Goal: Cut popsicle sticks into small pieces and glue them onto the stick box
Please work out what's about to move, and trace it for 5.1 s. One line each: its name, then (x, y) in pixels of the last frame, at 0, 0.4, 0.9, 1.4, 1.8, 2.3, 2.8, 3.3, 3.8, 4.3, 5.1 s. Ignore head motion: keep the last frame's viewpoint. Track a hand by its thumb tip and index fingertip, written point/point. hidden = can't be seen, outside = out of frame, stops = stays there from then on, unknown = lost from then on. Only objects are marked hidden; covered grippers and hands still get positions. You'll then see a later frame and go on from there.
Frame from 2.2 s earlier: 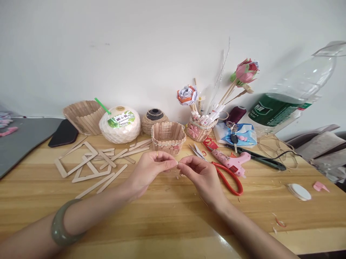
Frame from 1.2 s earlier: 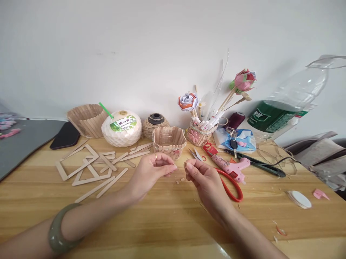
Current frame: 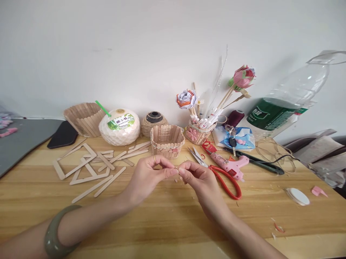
scissors with red and yellow handles: (211, 170) (211, 170) (211, 170) (211, 170) (211, 170) (211, 170) (211, 170) (211, 170) (209, 177) (225, 190) (231, 249)
small popsicle stick piece: (178, 169) (178, 169) (178, 169) (178, 166) (176, 167) (179, 168) (178, 172) (179, 177) (181, 181) (179, 183) (178, 182)
small popsicle stick piece: (178, 169) (178, 169) (178, 169) (178, 166) (177, 167) (180, 168) (178, 172) (179, 176) (181, 180) stops
left hand: (179, 169)/(173, 170) (179, 168)/(173, 169) (180, 169)/(173, 172) (178, 166)/(176, 170) (175, 165)/(175, 171) (168, 176)/(169, 178) (178, 171)/(177, 171) (181, 177)/(177, 176) (184, 185)/(178, 180) (184, 186)/(176, 181) (181, 185)/(176, 181)
right hand: (177, 167)/(180, 177) (177, 168)/(179, 177) (177, 168)/(181, 180) (178, 167)/(182, 180) (178, 167)/(178, 178) (177, 169)/(179, 173) (178, 174)/(179, 182) (213, 182)/(213, 174) (219, 192)/(217, 176) (206, 184)/(217, 185) (201, 223)/(204, 216)

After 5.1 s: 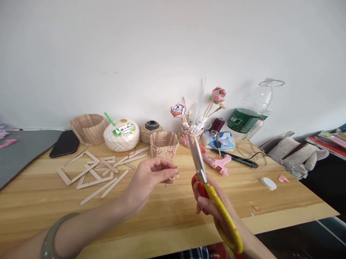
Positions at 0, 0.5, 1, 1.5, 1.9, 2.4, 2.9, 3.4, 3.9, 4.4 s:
scissors with red and yellow handles: (209, 190) (189, 199) (184, 196) (185, 195) (185, 194) (188, 194) (189, 194) (199, 186) (197, 190) (186, 195)
small popsicle stick piece: (177, 170) (177, 170) (175, 170) (175, 170) (175, 170) (173, 165) (172, 164) stops
left hand: (179, 171)/(175, 170) (177, 170)/(174, 172) (176, 170)/(173, 171) (176, 170)/(174, 171) (176, 170)/(173, 170) (174, 165)/(170, 164) (174, 163)/(169, 163) stops
right hand: (194, 196)/(197, 195) (183, 209)/(183, 199) (178, 206)/(181, 196) (180, 204)/(182, 198) (185, 204)/(186, 199) (186, 206)/(191, 201) (186, 203)/(193, 200) (198, 191)/(194, 196) (194, 195)/(190, 199) (181, 200)/(186, 200)

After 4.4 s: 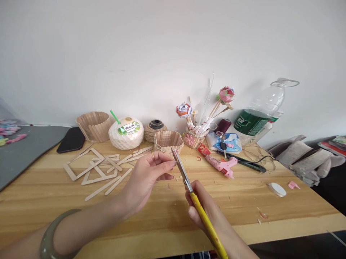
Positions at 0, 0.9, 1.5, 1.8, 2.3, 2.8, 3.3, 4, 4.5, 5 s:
scissors with red and yellow handles: (194, 199) (196, 198) (198, 198) (203, 193) (205, 193) (211, 185) (210, 182) (209, 179) stops
small popsicle stick piece: (176, 162) (178, 165) (178, 165) (178, 165) (177, 162) (169, 181) (168, 180) (166, 170) (160, 176) (157, 174)
left hand: (178, 162)/(173, 163) (179, 166)/(177, 164) (180, 167)/(177, 164) (180, 165)/(180, 163) (178, 162)/(177, 162) (168, 182)/(169, 183) (165, 182)/(170, 184) (166, 170)/(164, 171) (159, 174)/(161, 176) (156, 173)/(157, 175)

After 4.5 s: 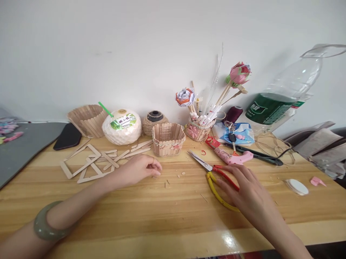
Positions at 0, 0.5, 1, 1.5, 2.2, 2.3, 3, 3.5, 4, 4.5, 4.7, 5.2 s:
scissors with red and yellow handles: (215, 175) (214, 174) (232, 184) (225, 228) (226, 244) (224, 244) (227, 252) (221, 239) (223, 243) (220, 234) (224, 235) (238, 234)
small popsicle stick piece: (160, 173) (157, 171) (165, 171) (181, 183) (194, 189) (194, 189) (194, 189) (192, 188) (193, 189) (195, 191) (194, 190) (189, 189)
left hand: (159, 172)/(161, 173) (155, 170)/(157, 172) (167, 175)/(164, 173) (186, 185)/(177, 183) (197, 193)/(189, 189) (197, 193)/(189, 189) (196, 190)/(192, 189) (193, 188)/(190, 190) (195, 190)/(191, 191) (197, 192)/(193, 192) (196, 189)/(190, 189) (193, 190)/(184, 184)
right hand: (219, 178)/(220, 169) (225, 186)/(220, 172) (225, 189)/(228, 183) (206, 233)/(221, 228) outside/(203, 239) outside/(207, 246) outside/(202, 243) outside/(202, 235) outside/(216, 250) (199, 250)/(224, 247) outside/(227, 249) (234, 256)/(224, 247)

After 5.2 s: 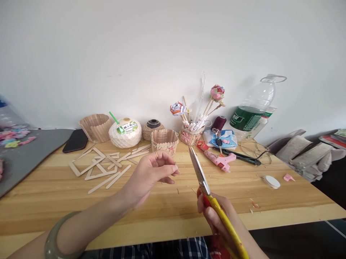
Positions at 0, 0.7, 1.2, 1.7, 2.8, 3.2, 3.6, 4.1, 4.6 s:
scissors with red and yellow handles: (212, 201) (232, 179) (233, 179) (205, 198) (200, 194) (202, 194) (205, 197) stops
small popsicle stick piece: (177, 168) (192, 184) (194, 183) (188, 162) (191, 163) stops
left hand: (180, 168)/(174, 166) (192, 180)/(191, 184) (194, 179)/(193, 182) (188, 161)/(185, 164) (190, 163)/(187, 167) stops
right hand: (205, 207)/(205, 216) (193, 182)/(197, 184) (193, 179)/(199, 180) (195, 208)/(184, 196) (191, 202)/(181, 186) (191, 203)/(185, 192) (194, 204)/(187, 193) (199, 209)/(188, 198) (201, 210)/(195, 203)

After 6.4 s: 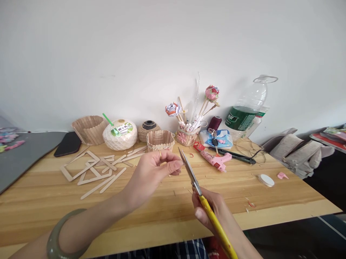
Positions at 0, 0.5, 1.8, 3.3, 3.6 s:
scissors with red and yellow handles: (202, 199) (210, 182) (207, 174) stops
small popsicle stick piece: (183, 163) (179, 166) (160, 180) hidden hidden
left hand: (183, 161)/(181, 165) (178, 164)/(176, 169) (155, 175)/(161, 181) (149, 176)/(156, 180) (150, 176)/(157, 177)
right hand: (192, 208)/(201, 211) (200, 182)/(210, 186) (188, 186)/(174, 180) (168, 195)/(174, 179) (170, 192)/(178, 180)

